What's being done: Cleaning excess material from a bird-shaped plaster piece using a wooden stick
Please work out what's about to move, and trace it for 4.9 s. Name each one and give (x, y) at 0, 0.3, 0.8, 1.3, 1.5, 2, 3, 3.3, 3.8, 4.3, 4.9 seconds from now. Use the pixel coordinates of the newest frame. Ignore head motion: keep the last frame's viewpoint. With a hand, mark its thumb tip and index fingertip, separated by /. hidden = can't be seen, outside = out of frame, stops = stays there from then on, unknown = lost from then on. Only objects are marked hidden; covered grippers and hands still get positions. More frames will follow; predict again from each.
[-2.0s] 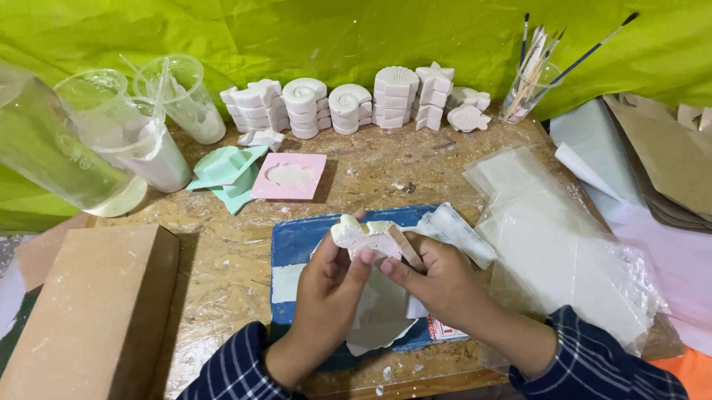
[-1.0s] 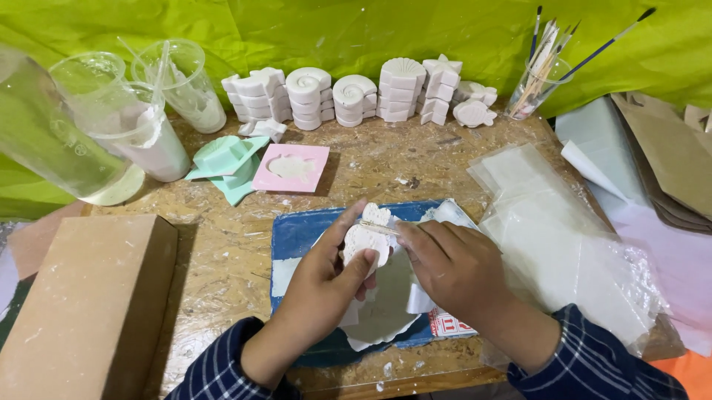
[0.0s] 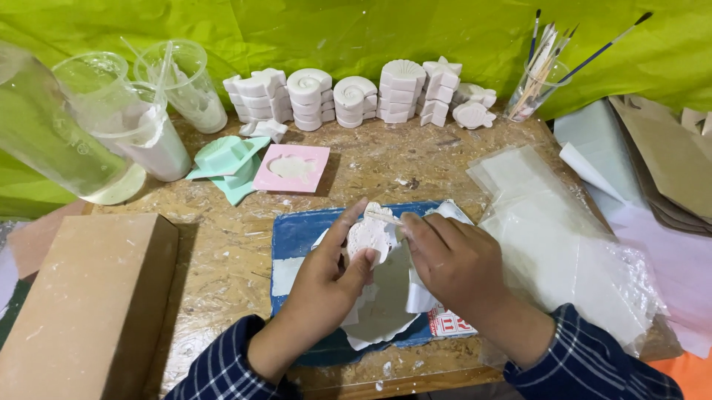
white plaster figure: (369, 234) (367, 232) (366, 230) (367, 233) (366, 231) (371, 245) (360, 238) (359, 237) (363, 240) (389, 255) (373, 234)
flat wooden stick: (386, 219) (390, 216) (388, 223) (387, 226) (388, 218) (398, 220) (387, 232) (390, 230) (422, 208) (432, 224) (413, 212)
left hand: (373, 253)/(363, 201) (372, 249)/(361, 199) (368, 250)/(360, 197) (371, 251)/(361, 198) (370, 250)/(362, 197) (376, 260)/(380, 220) (366, 249)/(369, 214) (366, 248)/(368, 211) (367, 255)/(372, 217) (391, 275)/(395, 246) (380, 258)/(375, 209)
right hand: (408, 227)/(406, 218) (415, 228)/(410, 217) (411, 232)/(407, 221) (408, 240)/(402, 227) (411, 232)/(409, 221) (426, 225)/(416, 215) (409, 242)/(405, 231) (412, 238)/(408, 230) (427, 232)/(435, 202) (420, 239)/(401, 235) (431, 231)/(430, 207)

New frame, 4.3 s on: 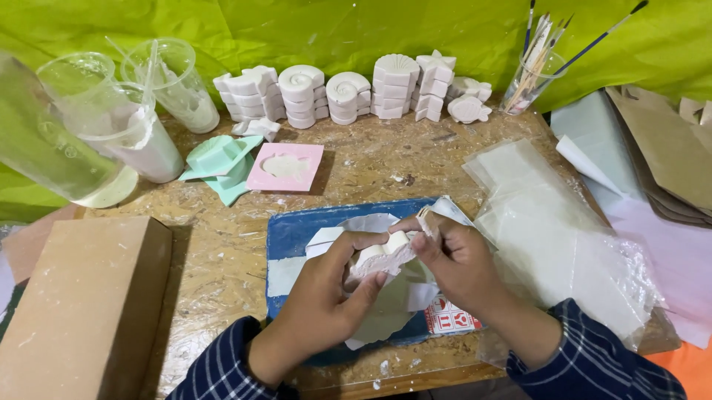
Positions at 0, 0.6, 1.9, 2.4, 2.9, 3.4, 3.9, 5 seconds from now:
white plaster figure: (383, 254) (367, 233) (365, 234) (363, 230) (368, 236) (369, 237) (368, 235) (365, 229)
flat wooden stick: (426, 222) (407, 210) (374, 227) (371, 235) (379, 229) (379, 230) (372, 240) (380, 234)
left hand: (385, 275)/(389, 245) (374, 258)/(369, 208) (376, 255)/(367, 208) (371, 250)/(367, 204) (377, 261)/(372, 207) (377, 264)/(374, 210) (375, 259)/(372, 207) (373, 258)/(368, 201)
right hand: (414, 237)/(396, 233) (426, 229)/(424, 204) (406, 242)/(384, 233) (400, 243)/(381, 239) (426, 240)/(393, 229) (420, 240)/(393, 228) (413, 244)/(383, 237) (412, 239)/(393, 230)

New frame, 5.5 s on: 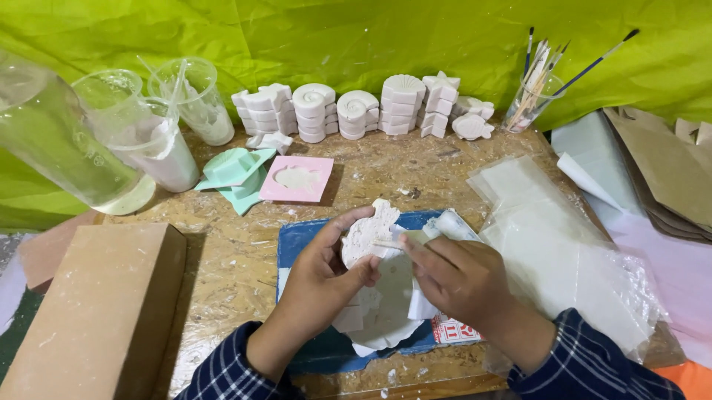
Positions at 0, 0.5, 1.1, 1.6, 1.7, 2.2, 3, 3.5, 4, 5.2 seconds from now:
left hand: (381, 261)/(373, 212) (382, 260)/(373, 212) (386, 268)/(379, 222) (388, 266)/(375, 221) (390, 269)/(376, 222) (381, 259)/(373, 216) (388, 265)/(379, 224) (389, 265)/(383, 224) (383, 261)/(375, 218) (383, 270)/(372, 205)
right hand: (425, 249)/(403, 239) (419, 256)/(399, 249) (420, 254)/(402, 241) (410, 255)/(392, 241) (420, 249)/(403, 231) (420, 255)/(395, 237) (423, 255)/(396, 237) (429, 250)/(396, 232) (425, 259)/(389, 244) (407, 251)/(395, 249)

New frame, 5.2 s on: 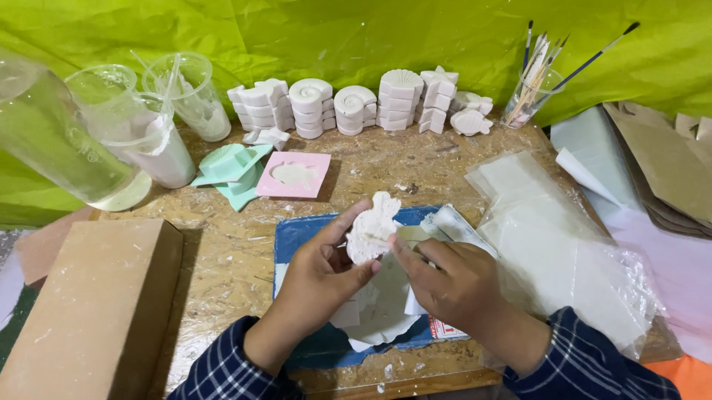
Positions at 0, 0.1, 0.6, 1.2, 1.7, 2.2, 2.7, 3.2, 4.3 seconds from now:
white plaster figure: (372, 229) (367, 225) (374, 227) (372, 228) (367, 227) (360, 221) (368, 226) (355, 216) (358, 221)
flat wooden stick: (380, 240) (374, 251) (388, 230) (396, 224) (391, 229) (384, 232) (386, 225) (381, 233) (380, 233)
left hand: (379, 266)/(368, 201) (372, 261)/(362, 198) (355, 236)/(368, 200) (355, 239)/(363, 206) (367, 255)/(357, 211) (357, 244)/(345, 211) (371, 255)/(356, 218) (359, 245)/(341, 210) (370, 254)/(347, 222)
right hand: (403, 247)/(391, 245) (399, 253)/(381, 252) (428, 239)/(403, 229) (429, 236)/(413, 221) (422, 249)/(409, 227) (405, 255)/(396, 231) (410, 248)/(401, 225) (408, 254)/(395, 231) (406, 261)/(394, 234)

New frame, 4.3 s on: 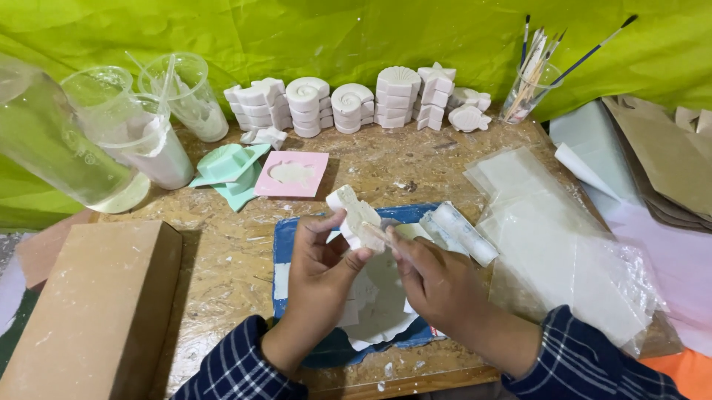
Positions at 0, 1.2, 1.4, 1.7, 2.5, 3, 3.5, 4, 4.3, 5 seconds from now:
white plaster figure: (356, 220) (355, 220) (343, 214) (344, 214) (364, 225) (352, 218) (370, 230) (355, 221) (356, 220) (367, 226)
flat wooden stick: (378, 232) (377, 231) (372, 242) (371, 243) (379, 222) (377, 228) (386, 214) (380, 222) stops
left hand: (368, 253)/(344, 221) (367, 254)/(341, 223) (356, 250)/(329, 220) (355, 248)/(329, 222) (371, 259)/(350, 230) (353, 249)/(336, 216) (367, 257)/(357, 222) (356, 249)/(342, 212) (356, 246)/(342, 210) (365, 257)/(354, 219)
right hand: (405, 259)/(392, 233) (401, 255)/(390, 227) (398, 264)/(386, 238) (395, 266)/(385, 243) (401, 243)/(391, 218) (403, 249)/(392, 228) (406, 232)/(398, 212) (406, 240)/(394, 220) (405, 245)/(393, 222) (405, 238)/(398, 220)

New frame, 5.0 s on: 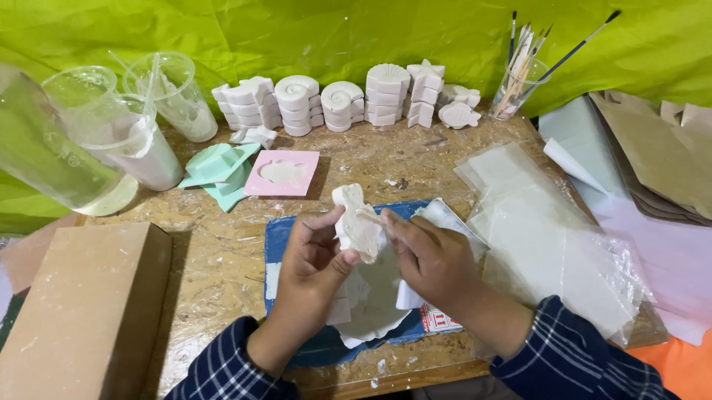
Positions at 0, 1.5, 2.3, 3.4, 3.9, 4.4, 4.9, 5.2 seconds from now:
white plaster figure: (357, 223) (349, 218) (369, 230) (365, 231) (375, 236) (355, 223) (358, 224) (353, 220)
left hand: (355, 254)/(344, 217) (347, 246)/(337, 210) (368, 259)/(345, 193) (364, 256)/(344, 193) (375, 265)/(356, 196) (356, 252)/(330, 187) (360, 253)/(333, 186) (357, 251)/(326, 187)
right hand: (396, 235)/(388, 217) (393, 248)/(385, 228) (403, 233)/(393, 210) (399, 236)/(390, 212) (405, 232)/(395, 207) (397, 250)/(384, 230) stops

